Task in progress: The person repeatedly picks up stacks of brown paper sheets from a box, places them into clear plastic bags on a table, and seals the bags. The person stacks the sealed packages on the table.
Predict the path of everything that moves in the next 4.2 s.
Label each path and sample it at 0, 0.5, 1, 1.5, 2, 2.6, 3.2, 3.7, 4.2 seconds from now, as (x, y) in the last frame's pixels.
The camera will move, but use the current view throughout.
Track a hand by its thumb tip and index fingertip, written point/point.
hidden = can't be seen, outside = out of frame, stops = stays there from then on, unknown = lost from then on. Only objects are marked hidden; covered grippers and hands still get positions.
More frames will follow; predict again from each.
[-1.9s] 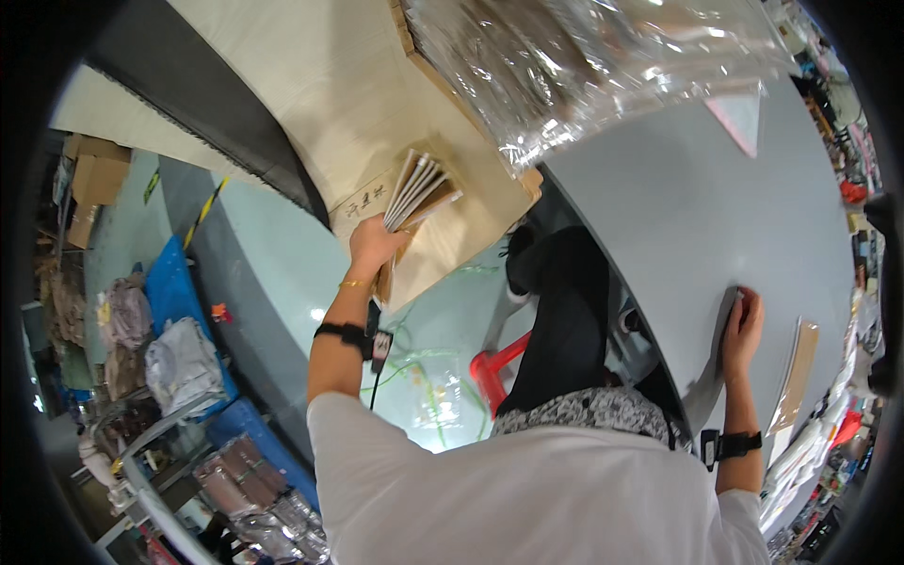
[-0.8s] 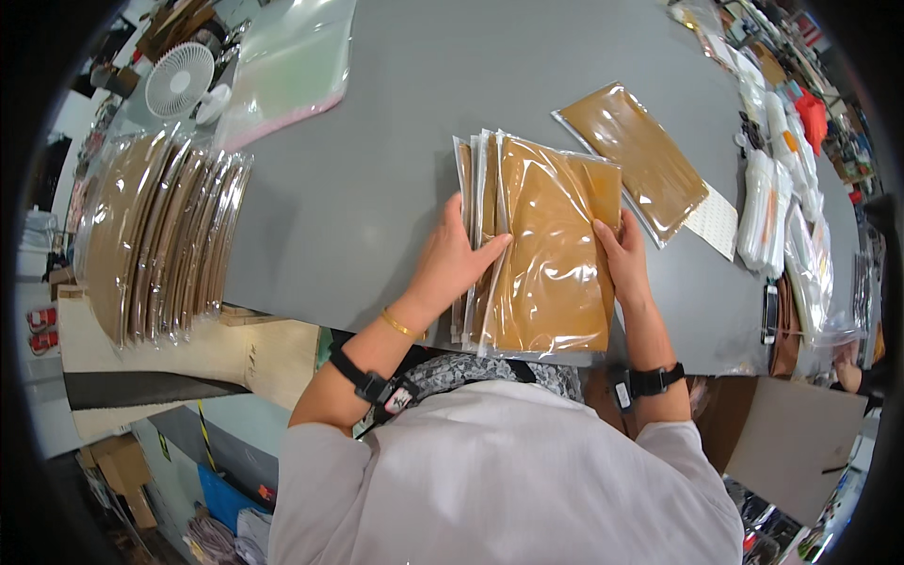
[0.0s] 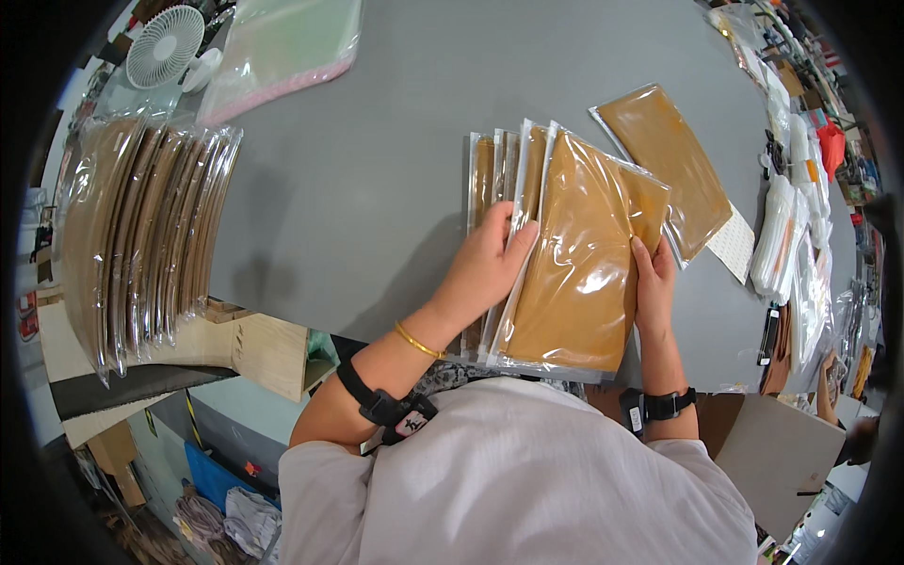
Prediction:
stack of brown sheets in zip sleeves: (579, 254) (552, 255) (553, 257) (576, 261) (574, 259) (630, 243) (492, 238) (554, 263) (584, 254)
large clear plastic bag: hidden hidden hidden hidden hidden hidden hidden (299, 22) (331, 39)
left hand: (529, 228)/(524, 226) (505, 203)/(512, 207) (503, 205)/(505, 203) (541, 264)/(521, 215) (553, 254)/(527, 213) (577, 315)/(577, 269) (336, 194)/(325, 173) (267, 90)/(266, 87) (341, 84)/(335, 88)
right hand: (637, 239)/(635, 223) (800, 233)/(803, 212) (627, 286)/(609, 273) (620, 266)/(635, 246) (620, 264)/(626, 245) (648, 292)/(635, 244) (532, 224)/(532, 213) (609, 254)/(604, 235) (638, 271)/(636, 241)

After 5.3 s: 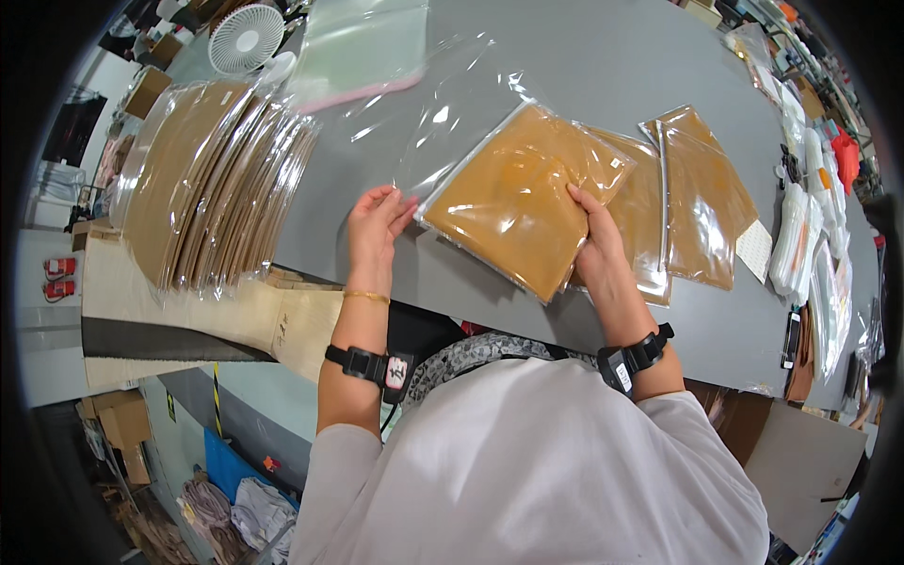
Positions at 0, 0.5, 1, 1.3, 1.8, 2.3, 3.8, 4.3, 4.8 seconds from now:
stack of brown sheets in zip sleeves: (523, 198) (509, 186) (517, 158) (493, 170) (555, 184) (519, 153) (503, 62) (507, 56) (511, 57)
large clear plastic bag: (438, 120) (439, 122) (416, 121) (411, 123) (491, 118) (492, 97) (515, 134) (514, 126) (521, 131)
left hand: (398, 193)/(396, 197) (414, 190)/(408, 191) (413, 184)/(407, 185) (457, 236)/(465, 239) (515, 260)/(521, 243) (567, 272)/(543, 220) (557, 320)/(562, 286) (563, 314)/(566, 273) (554, 315)/(559, 273)
right hand: (573, 189)/(564, 188) (543, 211)/(576, 169) (443, 209)/(445, 170) (546, 230)/(516, 175) (589, 230)/(570, 193) (546, 184)/(538, 160) (512, 111)/(508, 90) (507, 107)/(503, 88) (501, 111)/(515, 87)

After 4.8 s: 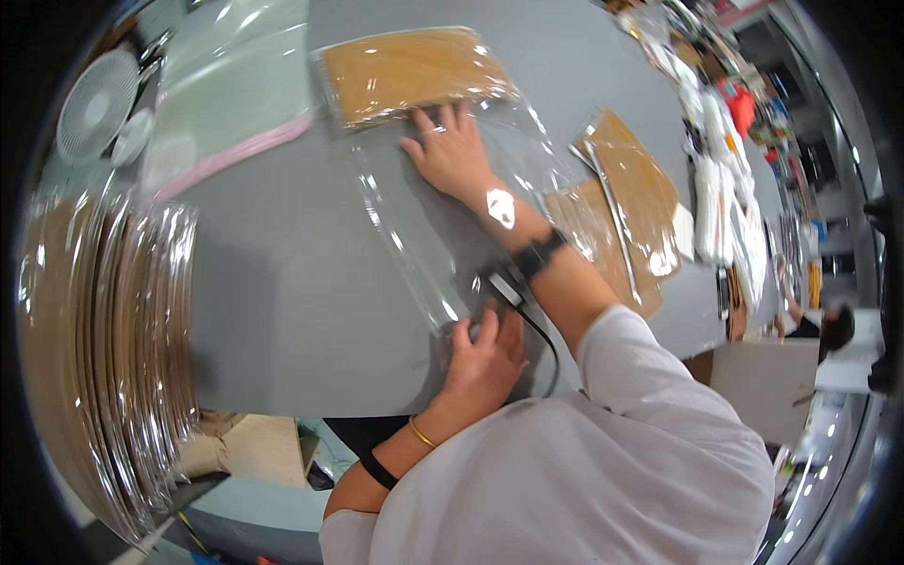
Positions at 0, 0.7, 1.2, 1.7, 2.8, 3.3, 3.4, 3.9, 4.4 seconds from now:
brown sheets in zip sleeves: (590, 233) (590, 233) (594, 237) (592, 292) (587, 300) (584, 297) (584, 297) (593, 300) (606, 312)
brown sheets in zip sleeves: (638, 219) (610, 211) (614, 264) (708, 235) (566, 291) (569, 289) (570, 288) (596, 214) hidden
single brown sheet in zip sleeve: (629, 148) (629, 148) (629, 148) (629, 148) (620, 167) (694, 260) (729, 318) (577, 306) (592, 306)
large clear plastic bag: (452, 177) (465, 192) stops
left hand: (518, 360)/(514, 319) (578, 319)/(549, 285) (578, 252)/(569, 262) (541, 269)/(540, 259) (540, 295)/(523, 272) (538, 270)/(517, 265) (533, 262)/(516, 264) (554, 276)/(531, 262) (573, 279)/(561, 272)
right hand: (408, 145)/(420, 112) (638, 191)/(644, 191) (643, 230)/(637, 229) (783, 182)/(778, 167) (625, 211)/(627, 186) (741, 198)/(741, 187) (712, 212)/(714, 204) (607, 272)/(616, 255) (629, 273)/(607, 270)

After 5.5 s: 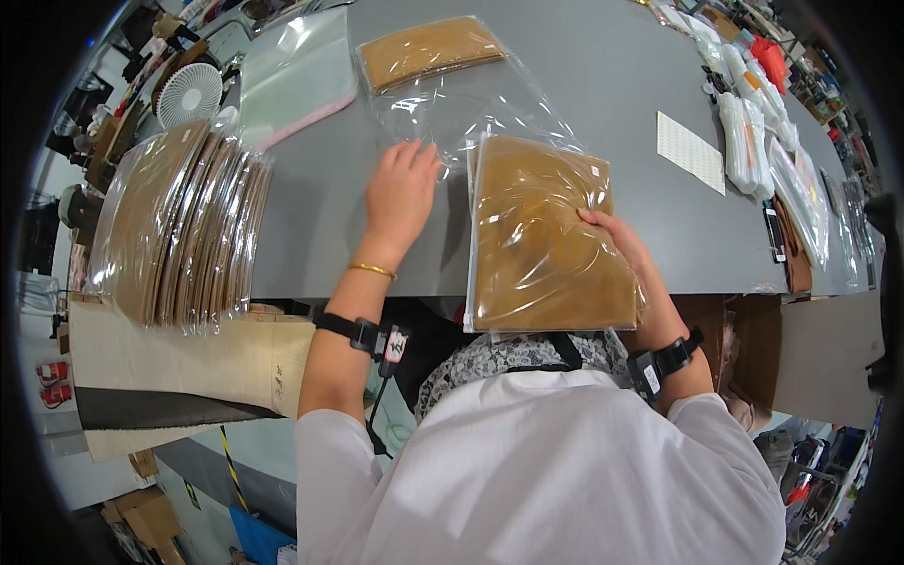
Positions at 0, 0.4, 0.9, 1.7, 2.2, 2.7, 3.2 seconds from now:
brown sheets in zip sleeves: (548, 237) (576, 230) (533, 264) (549, 204) (554, 201) (525, 180) (518, 166)
single brown sheet in zip sleeve: (548, 237) (576, 229) (533, 263) (549, 202) (553, 199) (525, 179) (518, 166)
large clear plastic bag: (459, 110) (448, 110) (474, 116) (480, 117) (474, 117) (469, 116) (469, 110)
left hand: (438, 162)/(434, 147) (451, 165)/(452, 148) (441, 131)/(437, 142) (450, 194)/(442, 200) (443, 192)/(437, 194) (470, 219)/(467, 232) (564, 261)/(538, 209)
right hand: (574, 219)/(559, 217) (608, 215)/(593, 216) (575, 243)/(559, 230) (591, 193)/(578, 189) (594, 199)/(586, 196) (572, 178)/(563, 175) (555, 158)/(544, 157)

